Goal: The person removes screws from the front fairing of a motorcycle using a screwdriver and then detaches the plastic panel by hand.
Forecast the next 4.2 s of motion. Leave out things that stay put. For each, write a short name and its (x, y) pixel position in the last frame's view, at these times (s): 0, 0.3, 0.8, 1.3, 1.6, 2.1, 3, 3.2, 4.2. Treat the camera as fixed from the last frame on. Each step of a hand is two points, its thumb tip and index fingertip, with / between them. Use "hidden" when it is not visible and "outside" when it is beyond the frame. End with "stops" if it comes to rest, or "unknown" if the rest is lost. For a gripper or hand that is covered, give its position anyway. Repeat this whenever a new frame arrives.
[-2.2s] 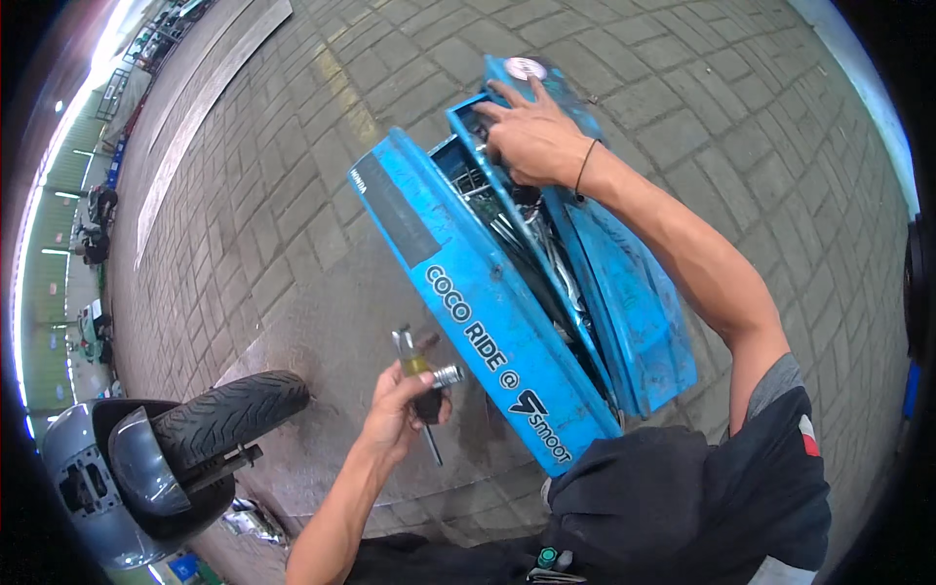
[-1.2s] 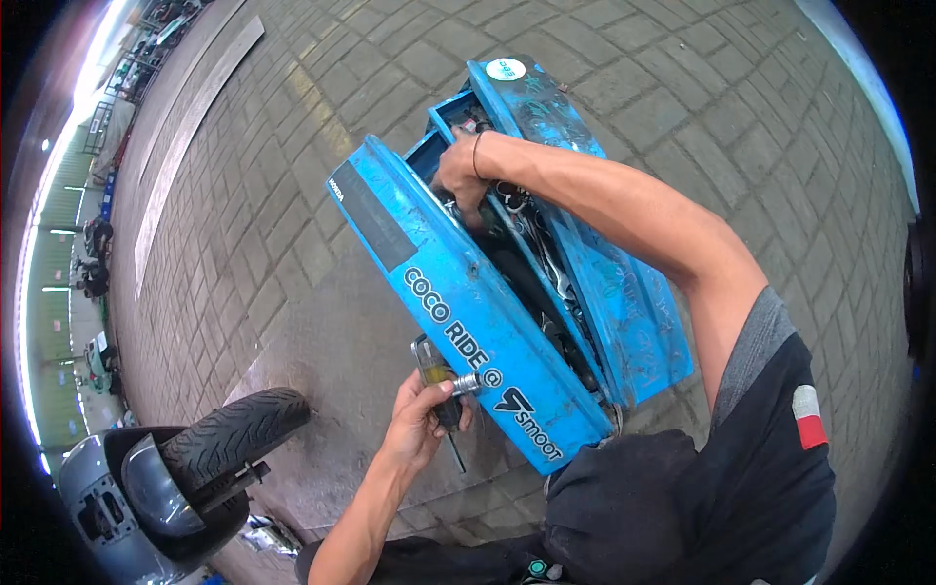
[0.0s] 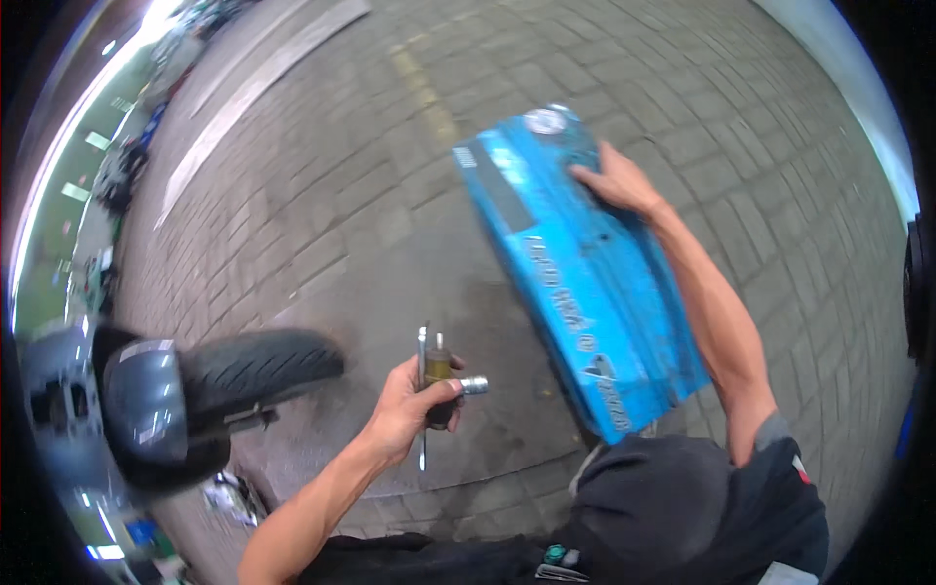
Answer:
blue metal toolbox: (582, 278) (178, 544) stops
stubby yellow and black screwdriver: (439, 383) (293, 470) (229, 542) (179, 456) (179, 421) (190, 461) (238, 512) (213, 508) (169, 423)
L-shaped metal socket wrench: (423, 395) (327, 461) (248, 546) (200, 476) (198, 446) (174, 423) (189, 443) stops
long green and black screwdriver: hidden hidden (180, 405) (180, 405) (180, 405) (180, 405) (180, 405) (180, 405) (191, 383)
left hand: (462, 382)/(462, 368) (326, 483)/(326, 470) (234, 536)/(237, 529) (184, 456)/(186, 455) (177, 420)/(183, 420) (176, 415)/(175, 407) (236, 472)/(229, 458) (240, 476)/(230, 459) (255, 474)/(236, 448)
right hand: (573, 170)/(590, 144) (447, 323)/(414, 281) (246, 526)/(241, 519) (195, 450)/(184, 445) (191, 431)/(177, 423) (191, 466)/(189, 452) (249, 517)/(248, 505) (226, 515)/(217, 495) (186, 416)/(186, 404)

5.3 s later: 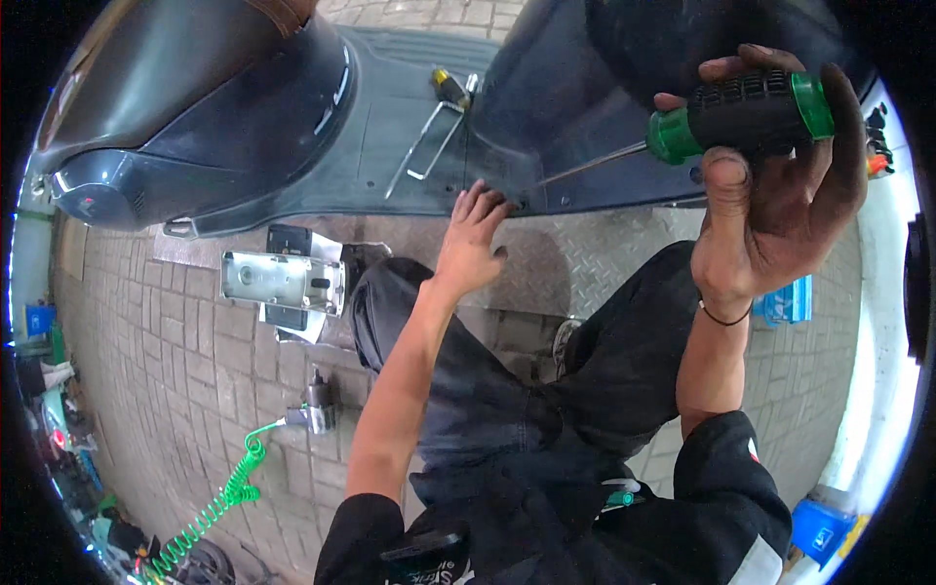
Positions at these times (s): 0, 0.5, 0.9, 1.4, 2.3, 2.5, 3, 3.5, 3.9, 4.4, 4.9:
long green and black screwdriver: (680, 133) (648, 137) (655, 142) (643, 146) (634, 140) (628, 142) (615, 148) (615, 150) (613, 150) (610, 151) (591, 121)
left hand: (501, 249)/(510, 204) (501, 246)/(510, 203) (500, 246)/(510, 203) (499, 246)/(509, 203) (574, 186)/(577, 175) (571, 184)/(573, 178) (571, 190)/(572, 182) (572, 192)/(572, 181) (575, 192)/(574, 181) (569, 190)/(568, 180) (570, 181)/(557, 166)
right hand: (716, 155)/(843, 93) (670, 144)/(761, 71) (676, 150)/(767, 86) (657, 155)/(752, 88) (690, 143)/(732, 83) (692, 146)/(735, 88) (671, 159)/(729, 93) (670, 164)/(729, 97) unknown

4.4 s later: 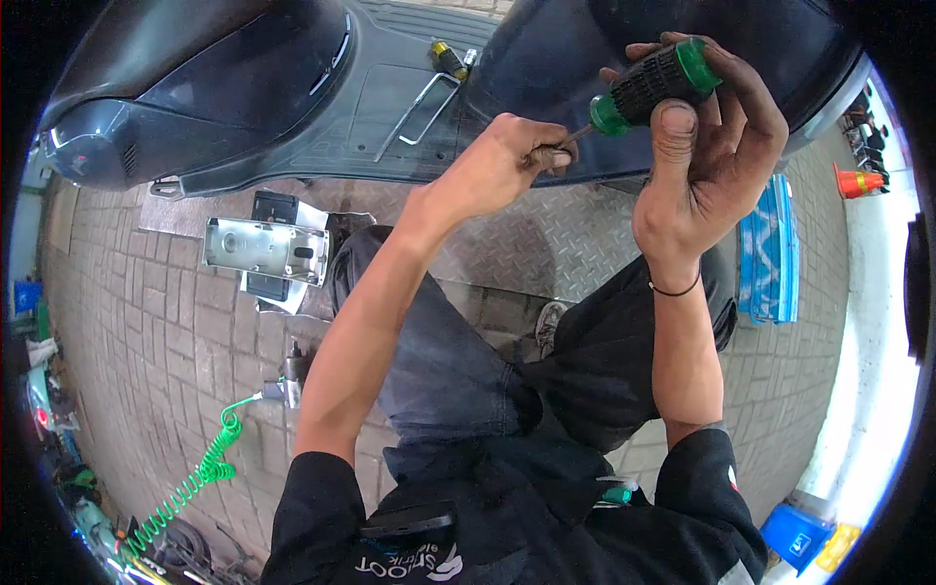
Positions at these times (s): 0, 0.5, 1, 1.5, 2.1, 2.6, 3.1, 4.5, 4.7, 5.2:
long green and black screwdriver: (611, 113) (593, 91) (560, 66) (566, 61) (573, 63) (590, 62) stops
left hand: (565, 160)/(565, 150) (567, 150)/(555, 136) (538, 136)/(536, 119) (536, 146)/(529, 126) (538, 145)/(526, 140) (543, 148)/(533, 128) (474, 181)/(475, 159) (473, 197)/(477, 164) stops
right hand: (668, 110)/(724, 55) (561, 108)/(613, 58) (536, 104)/(546, 84) (530, 92)/(534, 80) (550, 85)/(550, 75) (561, 83)/(567, 75) stops

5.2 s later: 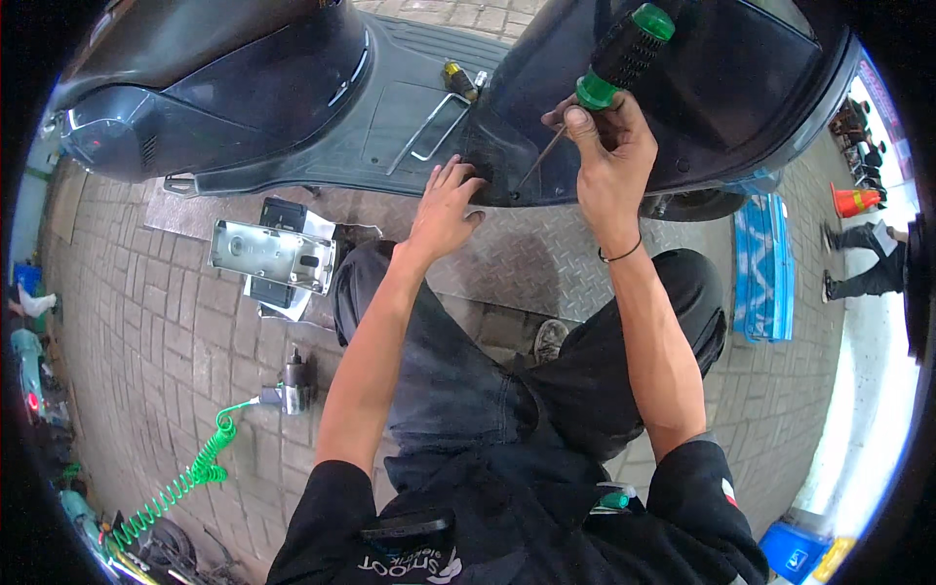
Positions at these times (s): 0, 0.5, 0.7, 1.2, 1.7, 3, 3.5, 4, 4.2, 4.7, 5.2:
long green and black screwdriver: (595, 91) (594, 92) (597, 92) (596, 93) (579, 94) (562, 79) (551, 78) (578, 89) (579, 86) (392, 53) (443, 81)
right hand: (567, 105)/(573, 103) (568, 106)/(574, 104) (568, 108)/(574, 105) (569, 108)/(575, 108) (558, 110)/(560, 105) (552, 97)/(544, 90) (546, 97)/(539, 91) (562, 102)/(565, 99) (562, 100)/(564, 97) (401, 79)/(400, 74) (460, 76)/(460, 59)

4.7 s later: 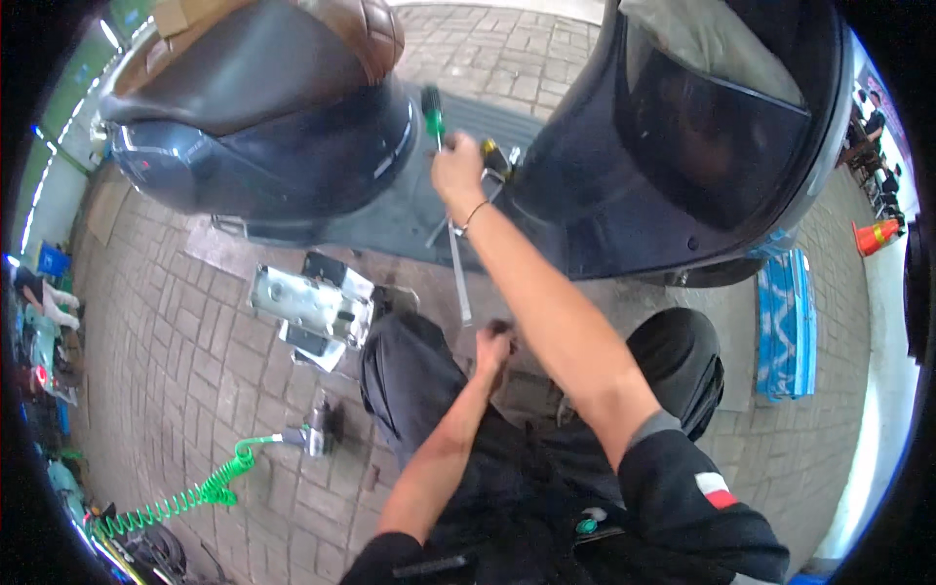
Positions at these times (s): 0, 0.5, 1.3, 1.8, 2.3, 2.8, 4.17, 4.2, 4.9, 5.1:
stubby yellow and black screwdriver: (494, 156) (490, 137) (545, 311) (538, 310) (534, 310) (534, 313) (523, 306) (523, 304) (518, 300) (518, 308)
long green and black screwdriver: (434, 123) (453, 221) stops
left hand: (511, 330)/(514, 324) (503, 318)/(502, 312) (497, 259)/(514, 262) (503, 259)/(506, 259) (504, 255)/(509, 260) (511, 265)/(499, 269) (491, 241)/(501, 248) (491, 241)/(501, 248) (493, 247)/(493, 254) (497, 250)/(493, 255)
right hand: (443, 150)/(442, 144) (498, 147)/(498, 130) (534, 310)/(542, 304) (527, 312)/(538, 301) (525, 311)/(541, 295) (527, 310)/(540, 298) (524, 298)/(515, 303) stops

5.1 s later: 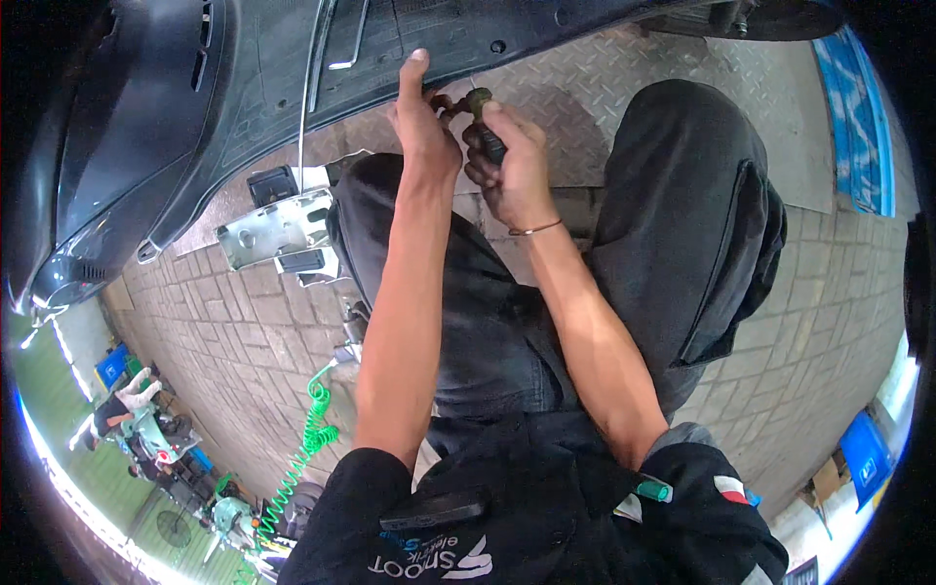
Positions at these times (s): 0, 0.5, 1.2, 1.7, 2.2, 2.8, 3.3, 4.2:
right hand: (489, 105)/(469, 116) (495, 98)/(478, 112) (493, 97)/(461, 102) (491, 103)/(487, 115) (502, 97)/(479, 110) (508, 96)/(477, 99) (505, 98)/(483, 107) (494, 86)/(484, 102)

